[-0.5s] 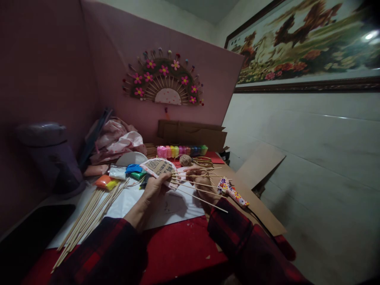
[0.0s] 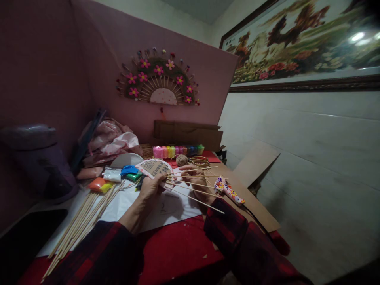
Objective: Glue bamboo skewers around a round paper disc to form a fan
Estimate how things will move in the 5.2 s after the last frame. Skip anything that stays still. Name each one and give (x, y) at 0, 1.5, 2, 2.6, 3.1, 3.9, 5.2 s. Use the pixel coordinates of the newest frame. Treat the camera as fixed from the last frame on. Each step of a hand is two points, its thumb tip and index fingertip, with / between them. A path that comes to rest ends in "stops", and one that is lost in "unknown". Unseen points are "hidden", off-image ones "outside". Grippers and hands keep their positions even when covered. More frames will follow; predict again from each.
left hand: (167, 173)/(163, 169) (162, 172)/(158, 167) (163, 172)/(159, 167) (163, 172)/(159, 168) (163, 171)/(158, 164) stops
right hand: (180, 175)/(180, 170) (179, 176)/(177, 174) (180, 172)/(178, 174) (179, 172)/(177, 175) (180, 174)/(181, 173) (181, 172)/(179, 170) (188, 165)/(187, 167)

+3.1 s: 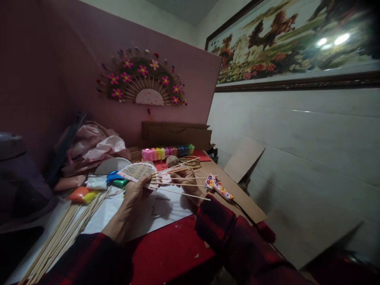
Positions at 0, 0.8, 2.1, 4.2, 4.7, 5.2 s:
right hand: (169, 176)/(170, 175) (170, 174)/(169, 172) (177, 167)/(176, 169) unknown

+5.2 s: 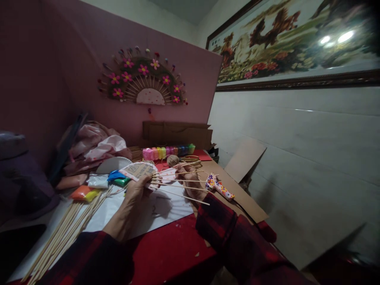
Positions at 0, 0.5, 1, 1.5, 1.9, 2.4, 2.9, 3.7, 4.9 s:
right hand: (178, 164)/(175, 166) (177, 166)/(176, 169) (177, 166)/(175, 170) (177, 166)/(176, 170) (177, 166)/(176, 170) (177, 166)/(177, 170) (177, 166)/(176, 170) (178, 166)/(177, 167) (172, 172)/(172, 171)

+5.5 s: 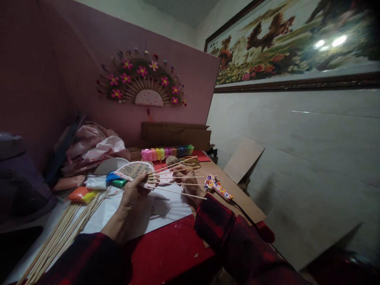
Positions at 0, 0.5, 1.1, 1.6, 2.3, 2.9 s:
paper disc fan with bamboo skewers: (147, 173) (139, 172) (138, 172) (140, 173) (153, 174) (155, 176)
left hand: (146, 173)/(146, 169) (139, 172)/(139, 168) (140, 173)/(141, 169) (143, 172)/(143, 172) (157, 178)/(157, 174) (157, 179)/(156, 175)
right hand: (173, 171)/(172, 171) (196, 156)/(186, 160) (204, 152)/(196, 155) (185, 164)/(183, 163) (165, 174)/(163, 172) (165, 174)/(165, 176)

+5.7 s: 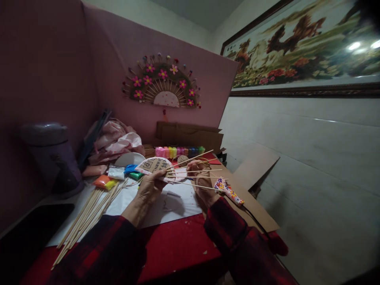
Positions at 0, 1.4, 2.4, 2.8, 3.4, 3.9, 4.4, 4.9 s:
right hand: (193, 163)/(191, 163) (199, 163)/(196, 160) (193, 164)/(191, 165) (191, 166)/(191, 167) (192, 166)/(191, 172) (189, 169)/(190, 172) (191, 166)/(191, 171) (191, 167)/(190, 169)

